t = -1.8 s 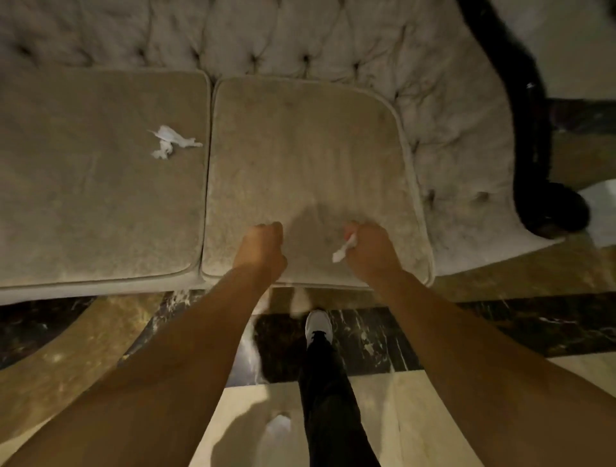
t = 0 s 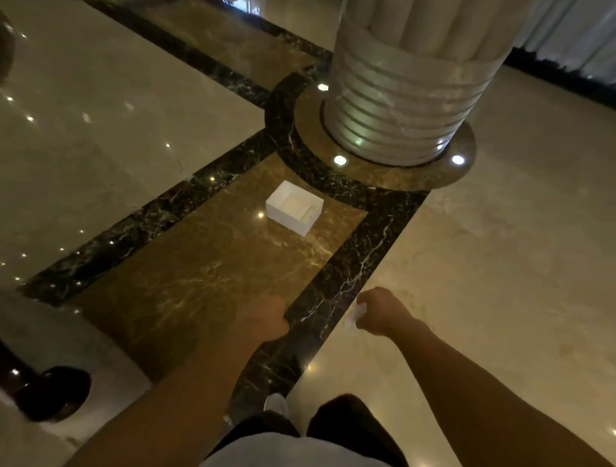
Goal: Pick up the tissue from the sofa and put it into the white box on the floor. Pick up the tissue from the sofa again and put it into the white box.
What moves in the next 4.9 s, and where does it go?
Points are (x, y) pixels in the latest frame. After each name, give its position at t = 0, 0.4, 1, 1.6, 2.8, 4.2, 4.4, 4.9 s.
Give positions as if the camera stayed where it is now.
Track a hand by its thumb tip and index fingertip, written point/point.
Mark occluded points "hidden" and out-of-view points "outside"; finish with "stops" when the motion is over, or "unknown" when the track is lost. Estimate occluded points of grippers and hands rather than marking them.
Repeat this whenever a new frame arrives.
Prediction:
crumpled white tissue: (359, 311) (330, 196) (311, 174) (297, 191) hidden hidden hidden hidden
right hand: (357, 322)/(356, 304) (332, 194)/(330, 189) (310, 176)/(312, 174) (300, 191)/(303, 191) (96, 322)/(66, 312) outside outside outside

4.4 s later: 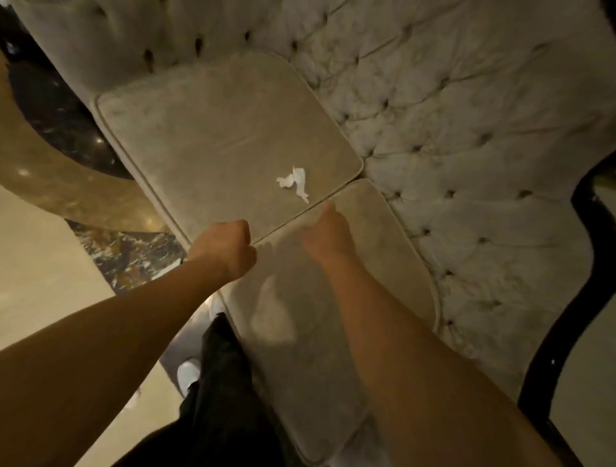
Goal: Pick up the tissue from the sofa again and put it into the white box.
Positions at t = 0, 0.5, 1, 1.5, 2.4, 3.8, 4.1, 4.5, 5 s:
small white tissue: (286, 181) (286, 181) (275, 179) (134, 298) outside hidden outside outside hidden
long white tissue: (300, 182) (301, 175) (308, 183) (216, 308) outside outside outside outside hidden
left hand: (250, 247)/(247, 242) (284, 182)/(281, 171) (273, 174)/(269, 182) (113, 303)/(133, 293) outside outside outside outside unknown
right hand: (304, 226)/(324, 204) (293, 183)/(299, 177) (308, 189)/(305, 188) (212, 336)/(212, 321) outside outside outside outside outside

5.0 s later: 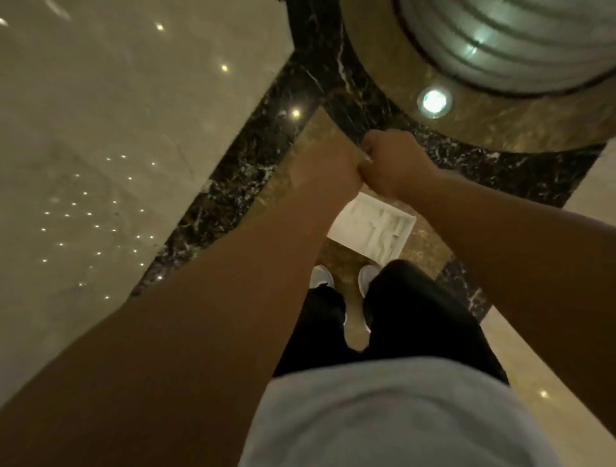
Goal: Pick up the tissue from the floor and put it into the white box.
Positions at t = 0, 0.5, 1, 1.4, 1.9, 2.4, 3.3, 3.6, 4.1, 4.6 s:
right hand: (362, 153)/(364, 157) (114, 232)/(109, 193) outside outside outside outside outside outside outside outside

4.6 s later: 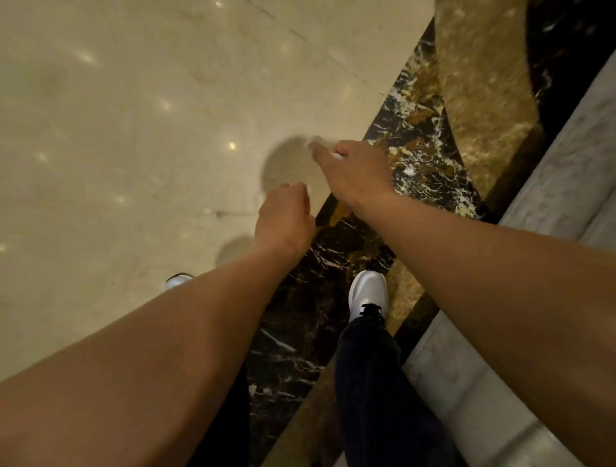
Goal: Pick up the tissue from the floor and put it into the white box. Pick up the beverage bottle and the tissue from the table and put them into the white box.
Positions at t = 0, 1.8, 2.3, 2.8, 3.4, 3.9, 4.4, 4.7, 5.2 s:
torn white tissue strip: (332, 153) hidden hidden outside hidden hidden hidden hidden hidden

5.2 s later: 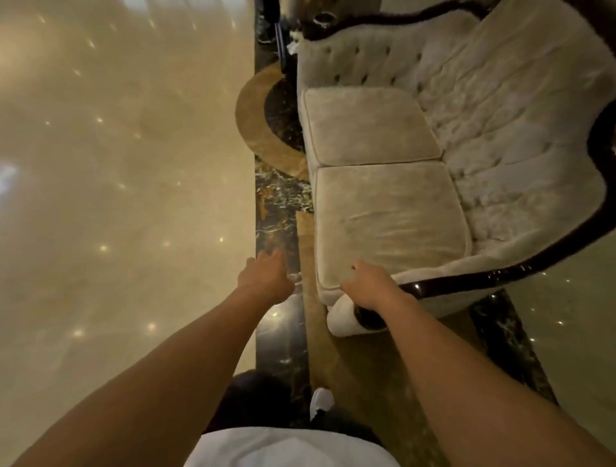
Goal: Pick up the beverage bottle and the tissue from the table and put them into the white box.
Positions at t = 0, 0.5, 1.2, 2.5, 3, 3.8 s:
folded white tissue: (293, 47) (293, 47) (293, 47) (293, 47) (295, 46) (280, 4)
yellow-labeled beverage bottle: hidden (301, 41) (301, 41) (301, 41) (300, 36) outside
left hand: (294, 282)/(282, 260) (266, 148)/(257, 136) (262, 32)/(259, 31) (304, 58)/(305, 52) (291, 44)/(292, 43) outside
right hand: (341, 280)/(351, 268) (297, 138)/(302, 138) (289, 28)/(294, 30) (306, 43)/(311, 37) (300, 39)/(310, 37) outside

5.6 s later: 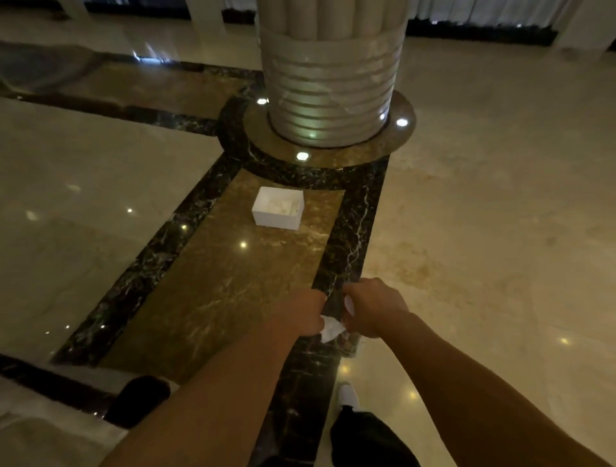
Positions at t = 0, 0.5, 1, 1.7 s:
white tissue scrap: (349, 305) (319, 157) (302, 186) (292, 205)
yellow-labeled beverage bottle: (348, 332) (316, 155) (282, 120) (278, 197)
right hand: (344, 317)/(346, 302) (314, 155)/(315, 145) (280, 123)/(288, 124) (282, 199)/(287, 198)

